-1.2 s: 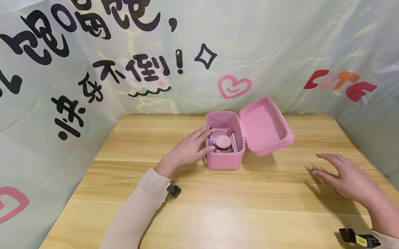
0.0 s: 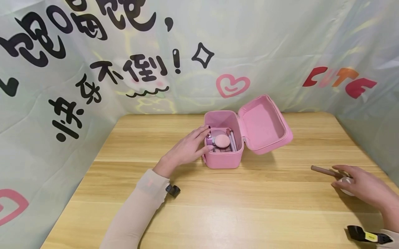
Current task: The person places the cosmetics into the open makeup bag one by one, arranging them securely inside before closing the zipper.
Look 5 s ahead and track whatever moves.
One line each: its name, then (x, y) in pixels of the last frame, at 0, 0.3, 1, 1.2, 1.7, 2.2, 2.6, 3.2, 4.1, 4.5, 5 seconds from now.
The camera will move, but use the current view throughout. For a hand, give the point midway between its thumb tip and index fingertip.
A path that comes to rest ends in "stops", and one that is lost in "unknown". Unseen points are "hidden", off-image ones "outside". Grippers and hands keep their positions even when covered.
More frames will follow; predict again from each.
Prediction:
round white powder puff: (348, 186) (349, 185) (350, 186) (347, 184) (336, 180) (323, 174) (307, 173) (287, 170) (262, 157) (255, 151) (245, 146)
right hand: (337, 176) (343, 179) (345, 182) (344, 185) (333, 178) (317, 172) (305, 174) (285, 172) (262, 159) (255, 153) (244, 149)

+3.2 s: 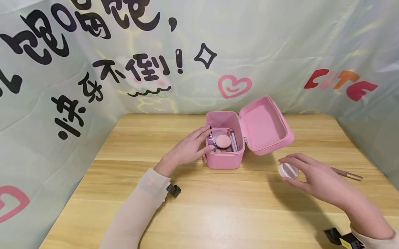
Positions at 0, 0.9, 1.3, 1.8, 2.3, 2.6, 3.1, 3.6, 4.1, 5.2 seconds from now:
round white powder puff: (289, 171) (264, 157) (257, 151) (247, 147) (241, 145) (238, 143) (229, 140) (225, 142) hidden (226, 150)
right hand: (286, 173) (264, 159) (256, 154) (246, 149) (239, 145) (234, 143) (229, 141) (225, 143) (224, 143) (245, 139)

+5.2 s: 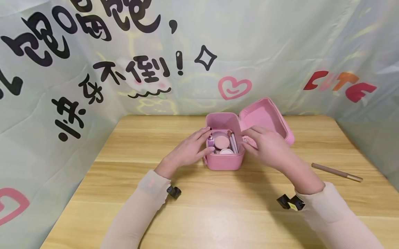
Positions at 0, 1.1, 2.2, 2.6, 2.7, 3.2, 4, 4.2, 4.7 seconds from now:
right hand: (245, 140) (276, 146) (309, 148) (315, 150) (316, 151) (325, 160) (330, 167) (331, 169) (334, 172)

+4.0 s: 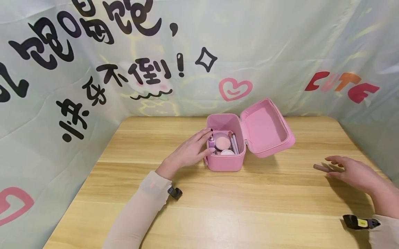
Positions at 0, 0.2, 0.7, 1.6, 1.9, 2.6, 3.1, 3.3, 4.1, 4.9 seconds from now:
brown eyebrow pencil: (334, 172) (334, 172) (334, 173) (329, 165) (328, 161) (326, 151) (314, 145) (306, 143) (269, 131) (245, 128)
right hand: (332, 168) (333, 170) (336, 173) (330, 166) (328, 162) (324, 152) (315, 146) (308, 144) (271, 137) (248, 130)

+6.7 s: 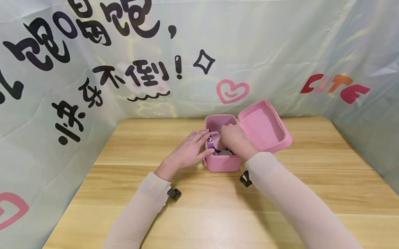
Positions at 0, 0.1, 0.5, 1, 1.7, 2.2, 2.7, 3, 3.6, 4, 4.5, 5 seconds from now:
right hand: (228, 138) (228, 138) (228, 132) (230, 129) (250, 124) (267, 122) (276, 129) (279, 134) (279, 136) (271, 133) (261, 128) (249, 128)

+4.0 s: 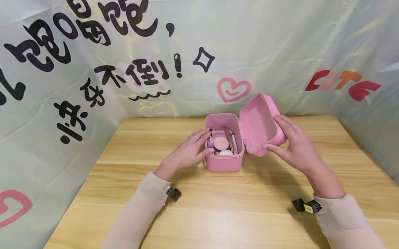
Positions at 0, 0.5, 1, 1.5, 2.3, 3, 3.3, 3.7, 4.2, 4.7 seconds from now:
right hand: (272, 132) (260, 128) (248, 127) (234, 131) (221, 138) (214, 145) (213, 147) (220, 146) (240, 140) (240, 145)

